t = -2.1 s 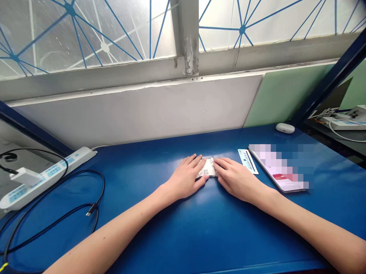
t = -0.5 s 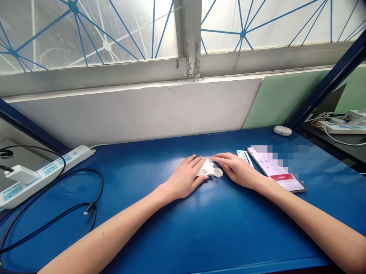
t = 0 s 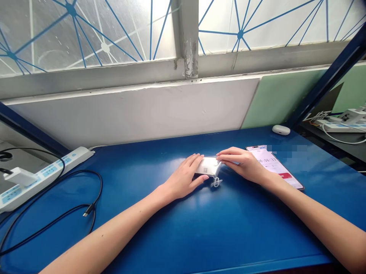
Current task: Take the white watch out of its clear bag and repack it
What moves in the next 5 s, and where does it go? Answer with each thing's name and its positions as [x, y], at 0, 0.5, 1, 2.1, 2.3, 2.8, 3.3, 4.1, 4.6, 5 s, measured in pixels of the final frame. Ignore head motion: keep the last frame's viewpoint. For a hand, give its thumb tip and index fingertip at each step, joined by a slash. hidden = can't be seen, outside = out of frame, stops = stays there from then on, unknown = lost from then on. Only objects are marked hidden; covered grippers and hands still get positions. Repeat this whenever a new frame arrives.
clear plastic bag with white label: [209, 167] [219, 160] [214, 172] [212, 174] [211, 173] [207, 173] [206, 172] stops
white wristwatch: hidden [219, 158] [214, 167] [211, 169] stops
left hand: [207, 178]/[205, 158] [206, 181]/[200, 149] [208, 189]/[206, 152] [209, 189]/[204, 159] [209, 189]/[204, 158] [206, 189]/[201, 160] [204, 188]/[201, 159] [204, 189]/[199, 158] [195, 169]/[196, 163] [202, 184]/[201, 161]
right hand: [224, 162]/[216, 161] [231, 148]/[225, 148] [220, 156]/[214, 152] [219, 189]/[211, 156] [219, 189]/[211, 155] [212, 188]/[208, 156] [206, 184]/[204, 154] [215, 187]/[208, 155] [218, 159]/[213, 159] [221, 180]/[212, 157]

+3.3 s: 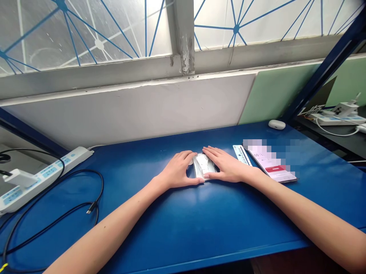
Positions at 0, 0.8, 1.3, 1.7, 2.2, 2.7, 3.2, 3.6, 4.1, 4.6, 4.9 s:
left hand: [203, 183]/[199, 155] [203, 183]/[198, 155] [193, 165]/[195, 159] [201, 179]/[199, 157] [202, 179]/[197, 157] [202, 179]/[196, 156] [202, 178]/[196, 157] [200, 175]/[196, 157] [194, 166]/[197, 159] [200, 177]/[193, 145] [201, 180]/[198, 157]
right hand: [205, 178]/[202, 150] [213, 181]/[207, 151] [216, 154]/[211, 155] [219, 174]/[210, 153] [221, 175]/[212, 151] [220, 175]/[213, 152] [221, 174]/[212, 151] [222, 176]/[211, 152] [218, 159]/[211, 158] [214, 158]/[211, 157] [216, 160]/[210, 154]

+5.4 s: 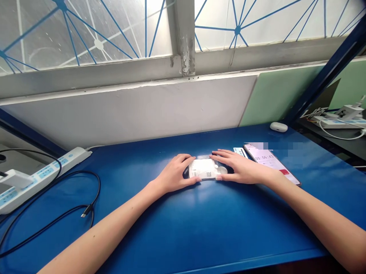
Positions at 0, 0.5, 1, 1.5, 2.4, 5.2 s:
left hand: [200, 180]/[198, 160] [201, 179]/[198, 160] [200, 179]/[198, 162] [200, 179]/[198, 162] [201, 188]/[197, 161] unknown
right hand: [219, 179]/[209, 157] [216, 169]/[209, 156] [215, 166]/[209, 156] [221, 168]/[214, 168] [220, 182]/[210, 154] [214, 176]/[209, 156]

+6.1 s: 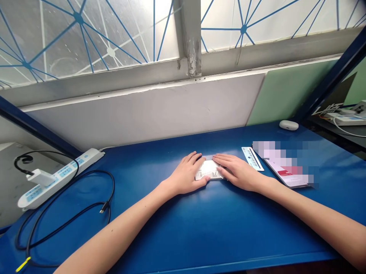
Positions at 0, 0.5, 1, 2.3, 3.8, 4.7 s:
left hand: [208, 179]/[206, 159] [209, 178]/[206, 162] [208, 179]/[207, 162] [204, 178]/[205, 164] [202, 187]/[200, 163] [203, 183]/[202, 161]
right hand: [218, 169]/[211, 160] [223, 167]/[211, 159] [221, 169]/[212, 160] [226, 168]/[218, 170] [221, 173]/[216, 168] [231, 166]/[226, 163]

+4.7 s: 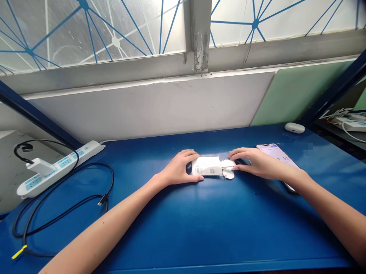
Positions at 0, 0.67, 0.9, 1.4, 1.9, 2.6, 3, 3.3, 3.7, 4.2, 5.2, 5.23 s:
clear plastic bag with white label: [209, 166] [208, 166] [208, 165] [207, 165] [210, 169] [223, 173] stops
white wristwatch: [228, 164] [231, 165] [230, 164] [236, 148] [240, 143] [220, 150] [212, 133] [207, 141] [209, 141] stops
left hand: [203, 181]/[203, 159] [202, 181]/[203, 159] [203, 182]/[203, 159] [203, 179]/[203, 162] [206, 184]/[203, 159] [211, 157]/[213, 143] [217, 148]/[227, 158] [216, 152]/[228, 162] [217, 151]/[228, 166] [217, 153]/[225, 166] [215, 151]/[223, 162] [214, 151]/[223, 162]
right hand: [233, 166]/[228, 162] [229, 172]/[227, 166] [228, 170]/[222, 163] [243, 150]/[237, 146] [246, 146]/[241, 144] [220, 152]/[217, 150] [209, 120]/[202, 133] [207, 128]/[193, 135] [205, 129]/[191, 135] [211, 122]/[193, 135] stops

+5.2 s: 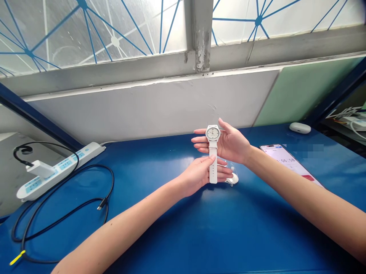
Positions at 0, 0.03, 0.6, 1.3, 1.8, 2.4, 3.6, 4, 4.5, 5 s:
white wristwatch: [213, 140] [213, 140] [213, 138] [215, 141] [215, 139] [216, 141] [222, 129] [209, 140] [210, 145] [216, 147]
left hand: [218, 153]/[227, 164] [218, 153]/[227, 164] [218, 154]/[224, 157] [224, 159]/[234, 166] [224, 161]/[233, 164] [224, 161]/[228, 163] [205, 143]/[224, 153] [217, 152]/[220, 153] [225, 157]/[230, 165] [226, 157]/[232, 169]
right hand: [218, 121]/[196, 133] [217, 121]/[196, 133] [212, 121]/[206, 125] [207, 130]/[198, 131] [216, 120]/[198, 131] [209, 131]/[198, 132] [222, 115]/[224, 115] [206, 132]/[209, 139] [205, 139]/[198, 138] [214, 120]/[195, 136]

